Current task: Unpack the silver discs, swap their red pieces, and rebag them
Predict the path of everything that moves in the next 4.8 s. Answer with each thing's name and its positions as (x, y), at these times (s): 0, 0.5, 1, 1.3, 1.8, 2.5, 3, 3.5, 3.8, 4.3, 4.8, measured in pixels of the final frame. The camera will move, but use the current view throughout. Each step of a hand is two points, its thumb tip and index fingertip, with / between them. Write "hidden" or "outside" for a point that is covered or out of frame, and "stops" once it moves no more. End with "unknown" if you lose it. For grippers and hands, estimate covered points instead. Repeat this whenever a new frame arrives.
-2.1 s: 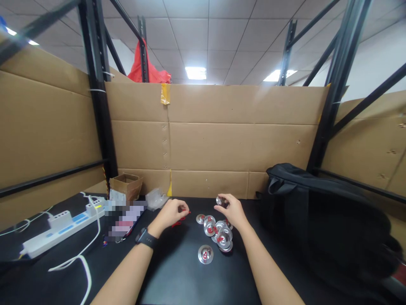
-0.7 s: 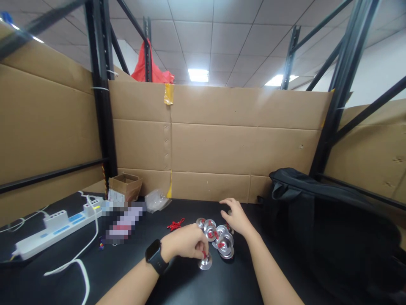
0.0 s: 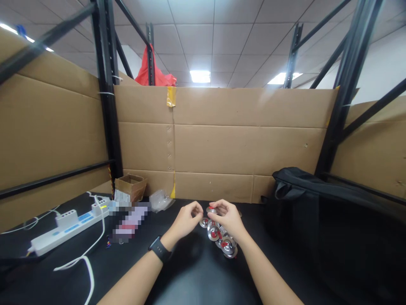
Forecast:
silver disc: (213, 212) (208, 216) (222, 205) (237, 213) (236, 215) (236, 214) (236, 214) (236, 214) (236, 214) (236, 214) hidden
silver disc: (204, 223) (204, 223) (204, 223) (204, 223) (204, 222) (204, 219) (206, 221) (206, 212) (206, 214) (209, 215) (235, 208)
red plastic piece: (213, 210) (204, 215) (191, 216) (181, 223) hidden hidden hidden hidden hidden hidden hidden
red plastic piece: (205, 223) (205, 223) (205, 223) (205, 223) (204, 220) (202, 215) (206, 215) (206, 214) (207, 215) (204, 216) (183, 217)
left hand: (206, 214)/(205, 214) (207, 218)/(205, 214) (190, 219)/(192, 217) (179, 223)/(184, 222) (204, 224)/(208, 220) (202, 212)/(203, 213) (203, 209)/(205, 211) (206, 212)/(203, 210) (207, 216)/(203, 209) (201, 217)/(202, 209) (178, 217)/(183, 214)
right hand: (208, 216)/(212, 208) (203, 223)/(207, 210) (218, 207)/(222, 202) (233, 215)/(233, 211) (233, 217)/(232, 211) (200, 224)/(201, 216) (202, 222)/(206, 220) (202, 221)/(206, 206) (203, 223)/(205, 209) (206, 224)/(206, 206) (233, 212)/(233, 205)

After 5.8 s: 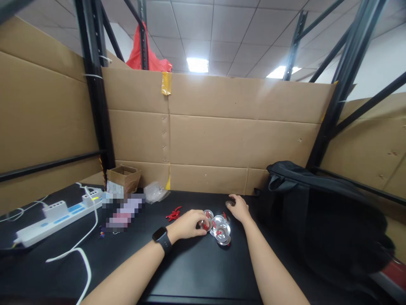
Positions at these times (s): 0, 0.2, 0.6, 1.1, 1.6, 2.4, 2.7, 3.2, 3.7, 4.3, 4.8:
silver disc: (207, 220) (207, 220) (205, 222) (204, 210) (204, 207) (231, 205) (230, 204) hidden hidden (230, 204) (230, 204)
red plastic piece: (205, 225) (205, 225) (203, 226) (203, 217) (203, 208) (178, 210) hidden hidden hidden hidden hidden
red plastic piece: hidden hidden hidden hidden hidden (208, 217) (208, 217) (208, 219) (207, 213) (205, 205) (207, 207)
left hand: (208, 234)/(210, 230) (207, 233)/(209, 230) (201, 230)/(203, 230) (201, 207)/(201, 209) (200, 211)/(198, 210) (174, 213)/(177, 212) (200, 216)/(206, 210) (208, 215)/(213, 214) (210, 219)/(213, 220) (204, 207)/(206, 208) (205, 205)/(207, 205)
right hand: (229, 205)/(229, 197) (230, 203)/(229, 196) (227, 200)/(225, 196) (201, 215)/(199, 198) (201, 218)/(200, 202) (228, 209)/(228, 204) (228, 207)/(227, 202) (221, 205)/(219, 197) (216, 206)/(212, 202) (204, 217)/(201, 206) (204, 216)/(198, 203)

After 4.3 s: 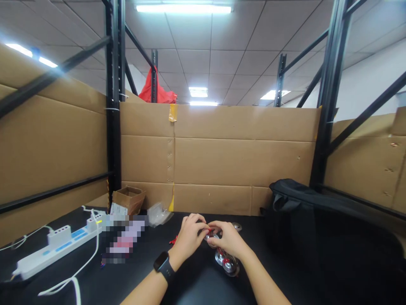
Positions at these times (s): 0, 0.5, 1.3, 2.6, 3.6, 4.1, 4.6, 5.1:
silver disc: (212, 234) (213, 233) (210, 233) (236, 225) (237, 227) hidden hidden hidden
silver disc: hidden hidden hidden (213, 239) (208, 228) (235, 215) (237, 226) (236, 226)
red plastic piece: hidden hidden hidden (214, 241) (211, 229) (187, 229) (183, 234) hidden
left hand: (209, 231)/(211, 232) (210, 229)/(212, 228) (204, 234)/(206, 232) (202, 238)/(209, 233) (207, 228)/(208, 229) (184, 229)/(186, 229) stops
right hand: (210, 242)/(206, 229) (210, 240)/(203, 226) (207, 237)/(204, 225) (237, 231)/(234, 224) (204, 237)/(205, 221) (233, 219)/(233, 210) (236, 231)/(234, 224) (234, 242)/(229, 236)

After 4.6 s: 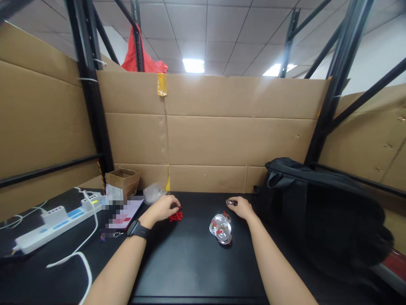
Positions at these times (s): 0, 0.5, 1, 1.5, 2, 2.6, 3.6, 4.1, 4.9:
silver disc: (226, 217) (226, 214) (224, 204) (200, 207) (201, 204) (219, 192) (229, 203) stops
silver disc: (223, 232) (223, 232) (223, 232) (223, 232) (223, 232) (223, 232) (223, 232) (222, 226) (206, 204)
red plastic piece: (225, 214) (224, 213) (227, 203) (202, 204) (200, 204) (188, 198) hidden hidden hidden
red plastic piece: hidden hidden hidden hidden hidden (219, 233) (219, 233) (217, 223) (203, 204)
left hand: (178, 209)/(180, 208) (180, 207)/(182, 207) (187, 209)/(190, 210) (200, 206)/(203, 207) (199, 201)/(199, 204) (187, 196)/(187, 198) (181, 202)/(183, 201) (187, 206)/(189, 207) (201, 205)/(202, 207)
right hand: (230, 207)/(228, 201) (227, 216)/(222, 211) (226, 202)/(227, 203) (202, 204)/(204, 204) (198, 208)/(200, 200) (216, 197)/(218, 187) (222, 209)/(219, 204) (217, 226)/(215, 223) (203, 217)/(203, 199)

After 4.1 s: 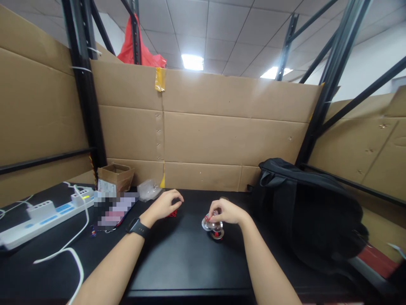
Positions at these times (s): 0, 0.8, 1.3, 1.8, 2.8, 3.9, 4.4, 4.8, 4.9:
silver disc: (216, 222) (201, 201) (226, 198) (224, 200) stops
silver disc: hidden hidden (216, 225) (216, 225) (216, 224) (202, 202) (196, 201) stops
red plastic piece: (211, 219) (198, 201) (176, 206) hidden hidden hidden hidden hidden hidden
red plastic piece: hidden hidden (214, 226) (214, 226) (216, 222) (199, 202) (194, 200) (194, 204) (194, 204)
left hand: (182, 203)/(184, 203) (196, 201)/(197, 204) (174, 205)/(174, 205) (174, 206)/(175, 205) (179, 206)/(180, 205) (200, 212)/(202, 206) (198, 204)/(199, 199) (196, 207)/(197, 208) (195, 207)/(197, 208)
right hand: (210, 222)/(209, 219) (197, 213)/(198, 195) (222, 201)/(223, 196) (222, 203)/(221, 197) (217, 231)/(213, 225) (202, 201)/(203, 200) (196, 204)/(197, 203) (195, 215)/(194, 196) (195, 214)/(194, 197)

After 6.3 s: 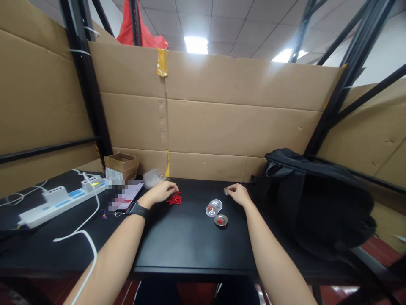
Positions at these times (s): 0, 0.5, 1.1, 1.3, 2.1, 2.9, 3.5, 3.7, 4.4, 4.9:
silver disc: (211, 210) (211, 211) (207, 191) (205, 194) (210, 187) (228, 190) (228, 190) (228, 191) (229, 191) hidden
red plastic piece: (210, 208) (209, 208) (210, 190) (203, 193) (193, 189) (178, 196) hidden hidden hidden hidden
left hand: (176, 189)/(178, 192) (179, 190)/(181, 192) (201, 196)/(203, 195) (203, 194)/(204, 195) (195, 188)/(193, 190) (177, 196)/(178, 196) (179, 191)/(183, 190) (178, 190)/(183, 191) (181, 195)/(183, 196) (191, 190)/(194, 187)
right hand: (228, 190)/(226, 190) (211, 213)/(208, 208) (210, 191)/(210, 190) (204, 194)/(205, 193) (209, 191)/(208, 181) (227, 192)/(226, 189) (219, 199)/(215, 194) (221, 205)/(213, 199) (217, 217)/(208, 205) (211, 202)/(207, 197)

